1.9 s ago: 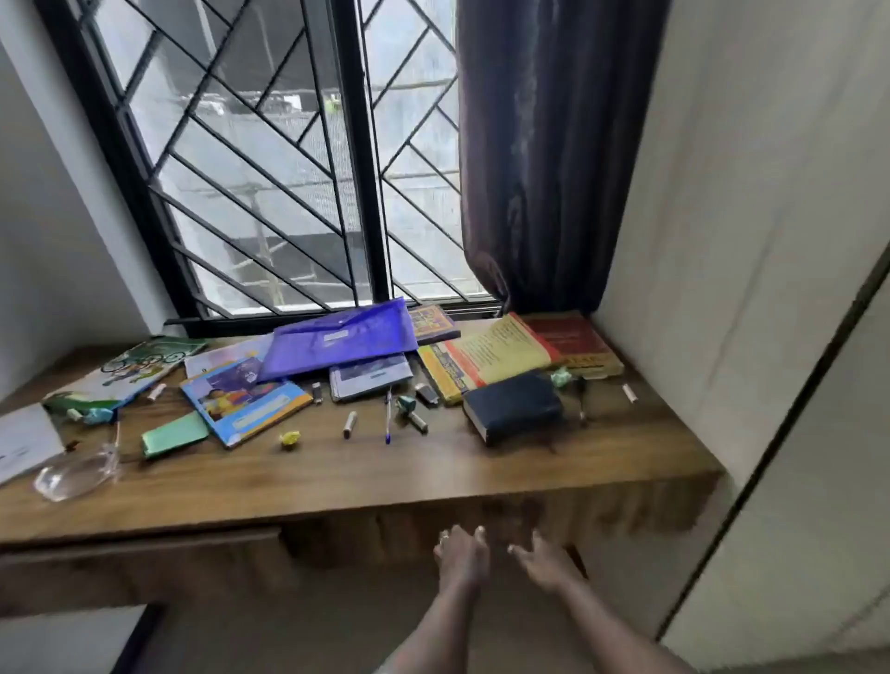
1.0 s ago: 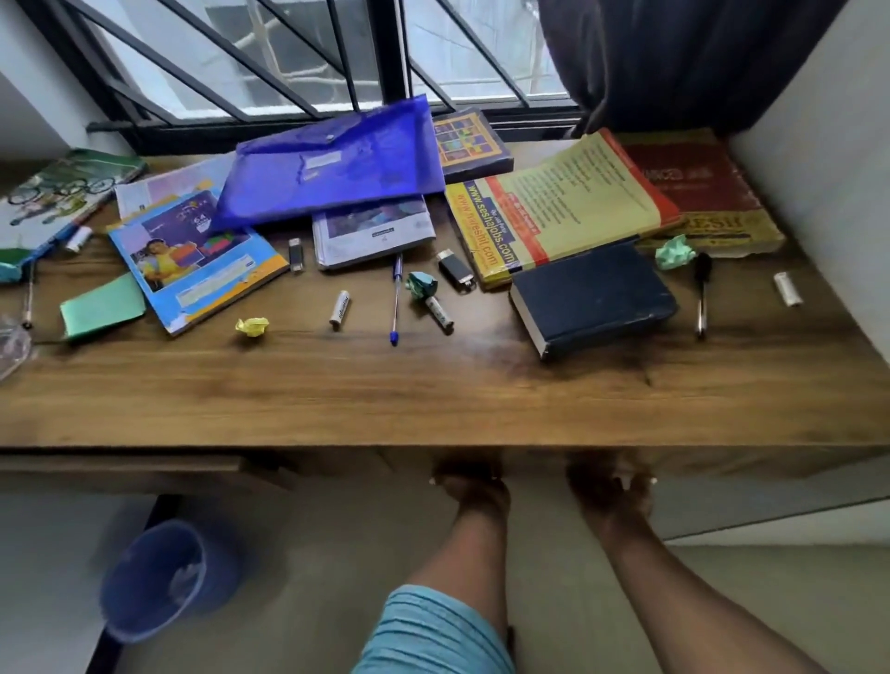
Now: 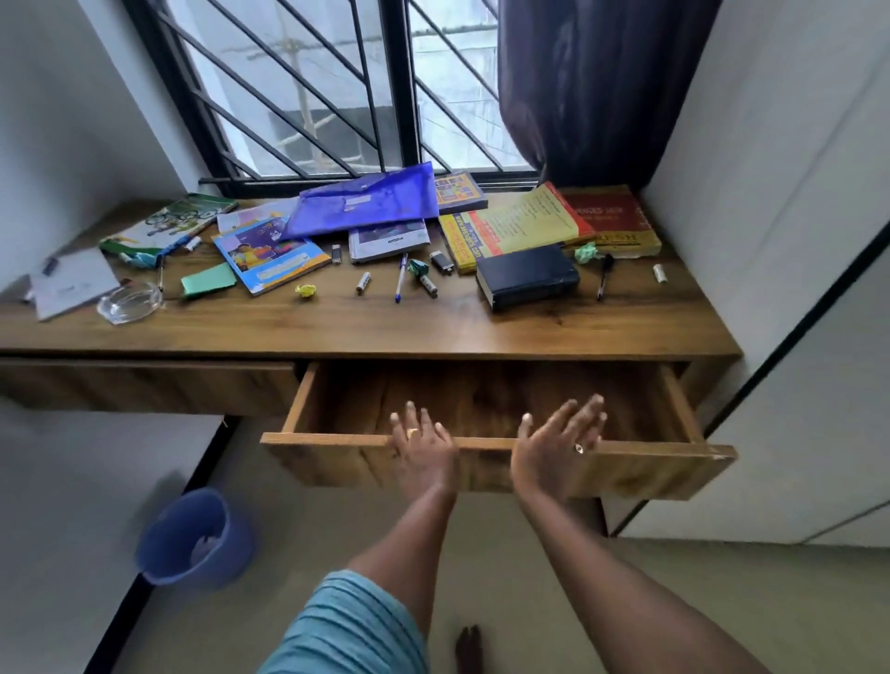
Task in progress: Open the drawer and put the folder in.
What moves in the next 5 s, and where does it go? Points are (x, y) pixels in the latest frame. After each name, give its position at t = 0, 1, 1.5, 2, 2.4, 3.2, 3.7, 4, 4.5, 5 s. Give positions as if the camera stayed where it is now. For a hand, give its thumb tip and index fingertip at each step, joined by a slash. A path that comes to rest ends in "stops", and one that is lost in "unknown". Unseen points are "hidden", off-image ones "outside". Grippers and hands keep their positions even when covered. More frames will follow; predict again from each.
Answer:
wooden desk drawer: (494, 434) (494, 499) (502, 514) (453, 478) stops
purple plastic folder: (364, 202) (364, 202) (364, 202) (364, 202) (364, 202) (364, 202) (364, 202) (358, 201) (362, 210) (311, 232)
left hand: (431, 422)/(415, 407) (446, 629)/(426, 597) outside (344, 575)/(344, 592) (262, 433)/(267, 440) (242, 299)/(253, 287) (260, 231)/(265, 237) (292, 214)/(286, 216) (291, 205)/(293, 206) (233, 225)/(231, 207)
right hand: (532, 414)/(575, 404) (468, 636)/(472, 606) outside/(488, 645) (387, 611)/(415, 583) (280, 473)/(283, 484) (284, 302)/(301, 311) (367, 238)/(376, 242) (400, 211)/(423, 210) (427, 205)/(436, 212) (392, 253)/(386, 248)

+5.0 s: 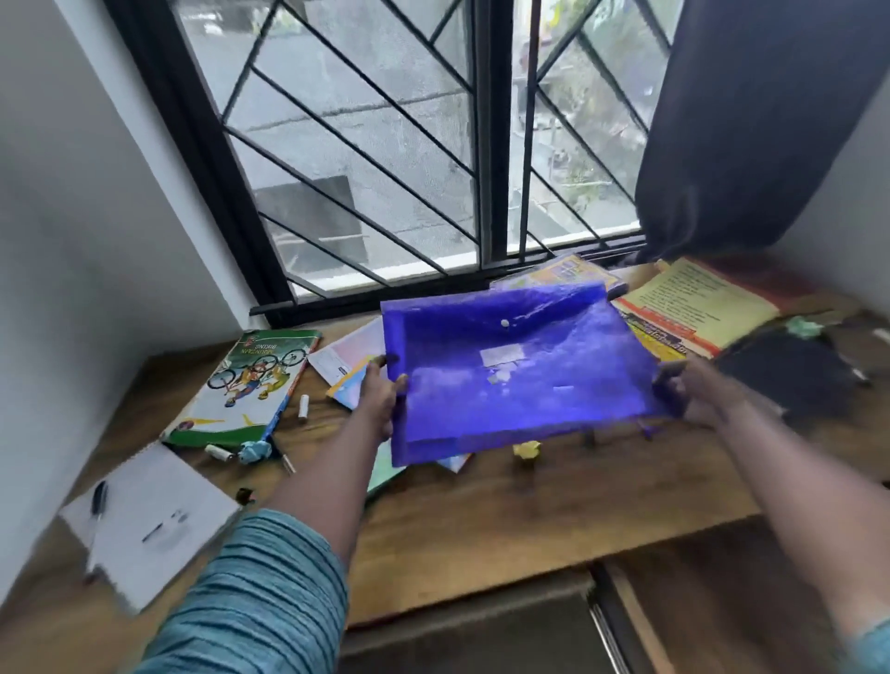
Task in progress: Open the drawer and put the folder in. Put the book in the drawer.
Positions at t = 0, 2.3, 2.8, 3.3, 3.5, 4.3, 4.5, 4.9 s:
purple plastic folder: (517, 372) (877, 615) (837, 581) (804, 553) stops
blue and yellow Core Java book: (695, 308) (695, 308) (695, 308) (695, 308) (695, 308) (694, 307) (690, 309) (718, 269)
right hand: (659, 386)/(652, 381) outside unknown

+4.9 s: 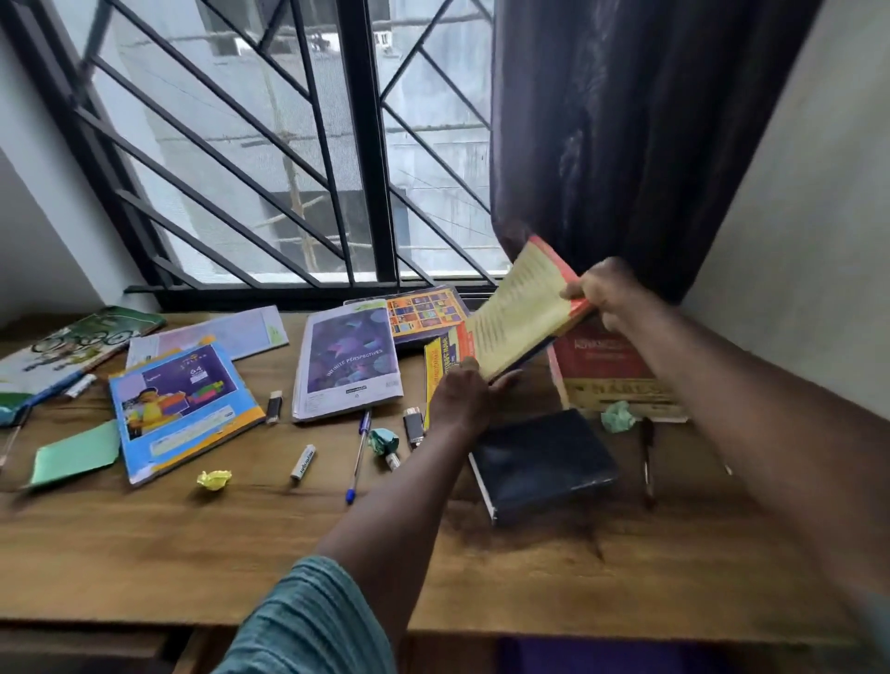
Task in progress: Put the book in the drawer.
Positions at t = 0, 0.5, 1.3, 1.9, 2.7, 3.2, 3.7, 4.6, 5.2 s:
blue and yellow Core Java book: (508, 322) (493, 202) outside outside outside outside outside outside outside
left hand: (516, 371)/(476, 375) (457, 349)/(447, 272) outside outside outside outside outside outside outside
right hand: (559, 300)/(569, 290) (507, 116)/(521, 126) outside outside outside outside outside outside outside

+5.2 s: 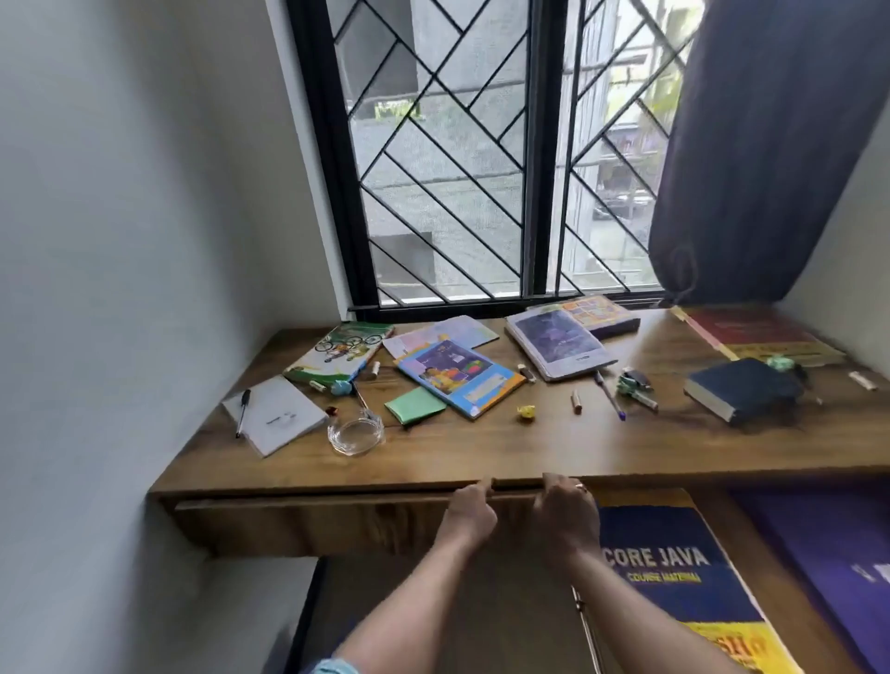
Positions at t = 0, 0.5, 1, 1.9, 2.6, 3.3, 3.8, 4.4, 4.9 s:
blue and orange picture notebook: (459, 377) (459, 377) (453, 379) (381, 303) (580, 444) outside (887, 598) (862, 581) (872, 579)
left hand: (476, 503)/(491, 474) (461, 415)/(443, 388) (455, 379)/(444, 391) (380, 307)/(412, 299) (547, 404)/(572, 430) outside (848, 576)/(831, 578) outside/(819, 549) (887, 618)/(837, 586)
right hand: (551, 498)/(545, 500) (501, 389)/(493, 381) (471, 370)/(481, 359) (409, 336)/(400, 321) (643, 459)/(649, 440) outside outside outside outside

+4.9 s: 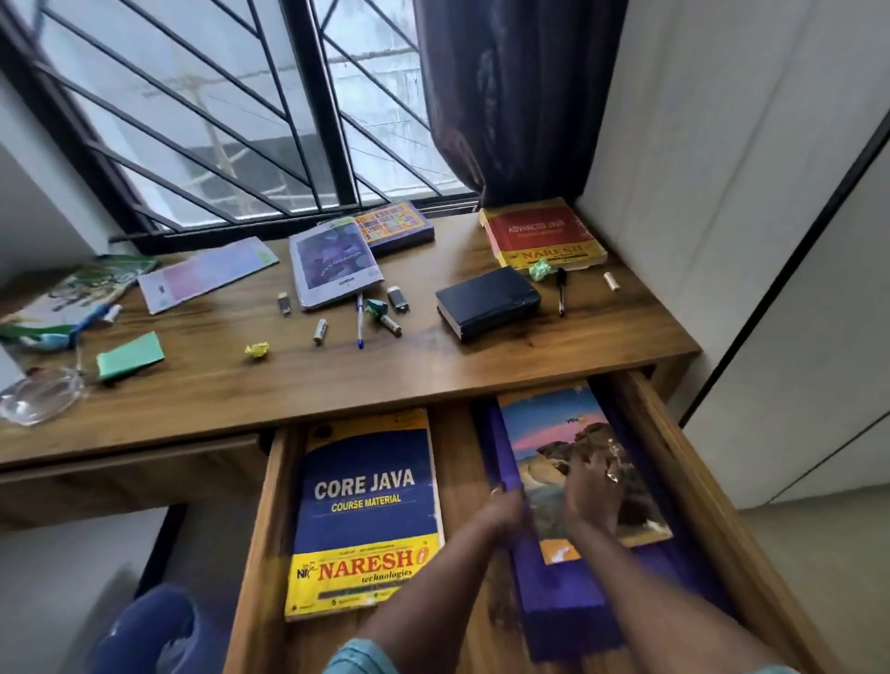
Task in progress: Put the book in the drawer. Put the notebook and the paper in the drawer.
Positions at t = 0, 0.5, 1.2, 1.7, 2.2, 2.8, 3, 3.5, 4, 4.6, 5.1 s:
blue and orange picture notebook: (577, 470) (585, 444) stops
thin pastel notebook: (209, 272) (209, 272) (209, 272) (209, 272) (217, 276) (214, 231) (173, 188) outside (49, 314) (408, 430) (501, 436)
dark purple and white notebook: (334, 260) (334, 260) (334, 260) (334, 260) (339, 266) (307, 234) (276, 204) (95, 246) (216, 346) (512, 495) (582, 495)
left hand: (526, 519)/(511, 491) (342, 472)/(341, 432) (112, 396)/(144, 359) (179, 293)/(184, 277) (206, 282)/(202, 271) (156, 238)/(170, 228) (108, 219)/(115, 184) outside (61, 391)/(48, 388) (415, 515)/(417, 496) (524, 477)/(512, 490)
right hand: (581, 475)/(580, 454) (400, 490)/(398, 465) (227, 379)/(239, 370) (321, 270)/(332, 273) (340, 260)/(359, 257) (278, 202)/(285, 195) (241, 179)/(249, 167) outside (8, 430)/(72, 415) (557, 536)/(527, 539) (619, 508)/(616, 506)

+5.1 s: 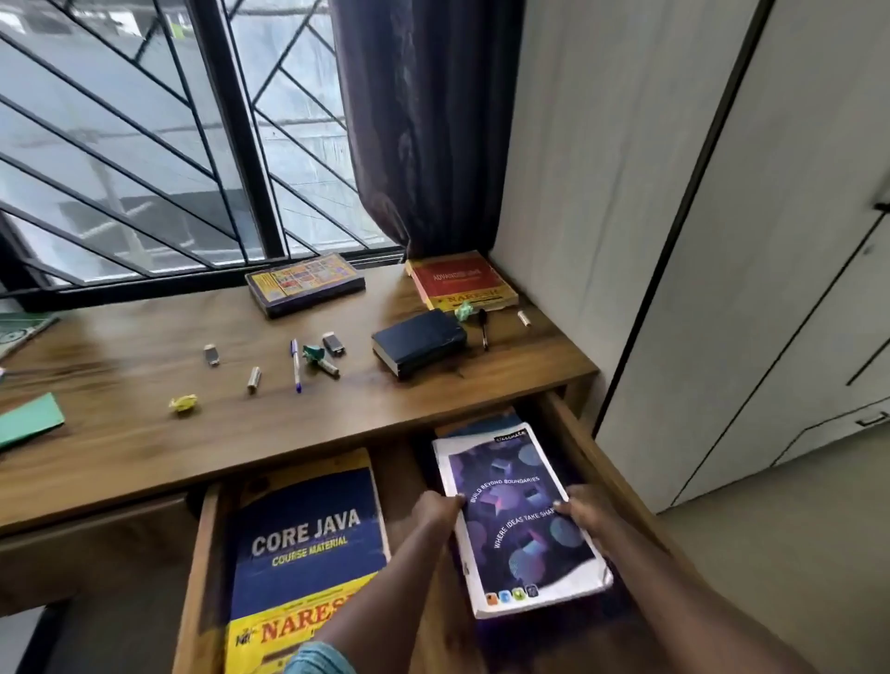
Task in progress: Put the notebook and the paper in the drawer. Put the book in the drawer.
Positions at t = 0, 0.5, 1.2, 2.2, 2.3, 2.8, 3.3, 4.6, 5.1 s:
thin pastel notebook: (444, 466) (456, 446) hidden hidden hidden hidden hidden hidden hidden
dark purple and white notebook: (521, 517) (521, 495) (497, 490) (491, 483) (492, 484) (489, 468) stops
red and yellow Advanced Java book: (460, 281) (460, 281) (460, 281) (460, 281) (460, 281) (460, 281) (460, 281) (452, 250) (461, 207)
left hand: (469, 498)/(458, 515) (477, 487)/(460, 483) (503, 520)/(482, 509) (515, 560)/(486, 539) (518, 564)/(483, 540) (451, 397)/(450, 390) (423, 290)/(422, 288) (427, 243)/(435, 242) (418, 200)/(427, 194)
right hand: (553, 513)/(549, 511) (562, 464)/(565, 464) (530, 522)/(533, 457) (569, 546)/(546, 487) (560, 555)/(549, 490) (524, 394)/(529, 392) (510, 304)/(516, 297) (496, 257)/(488, 261) unknown

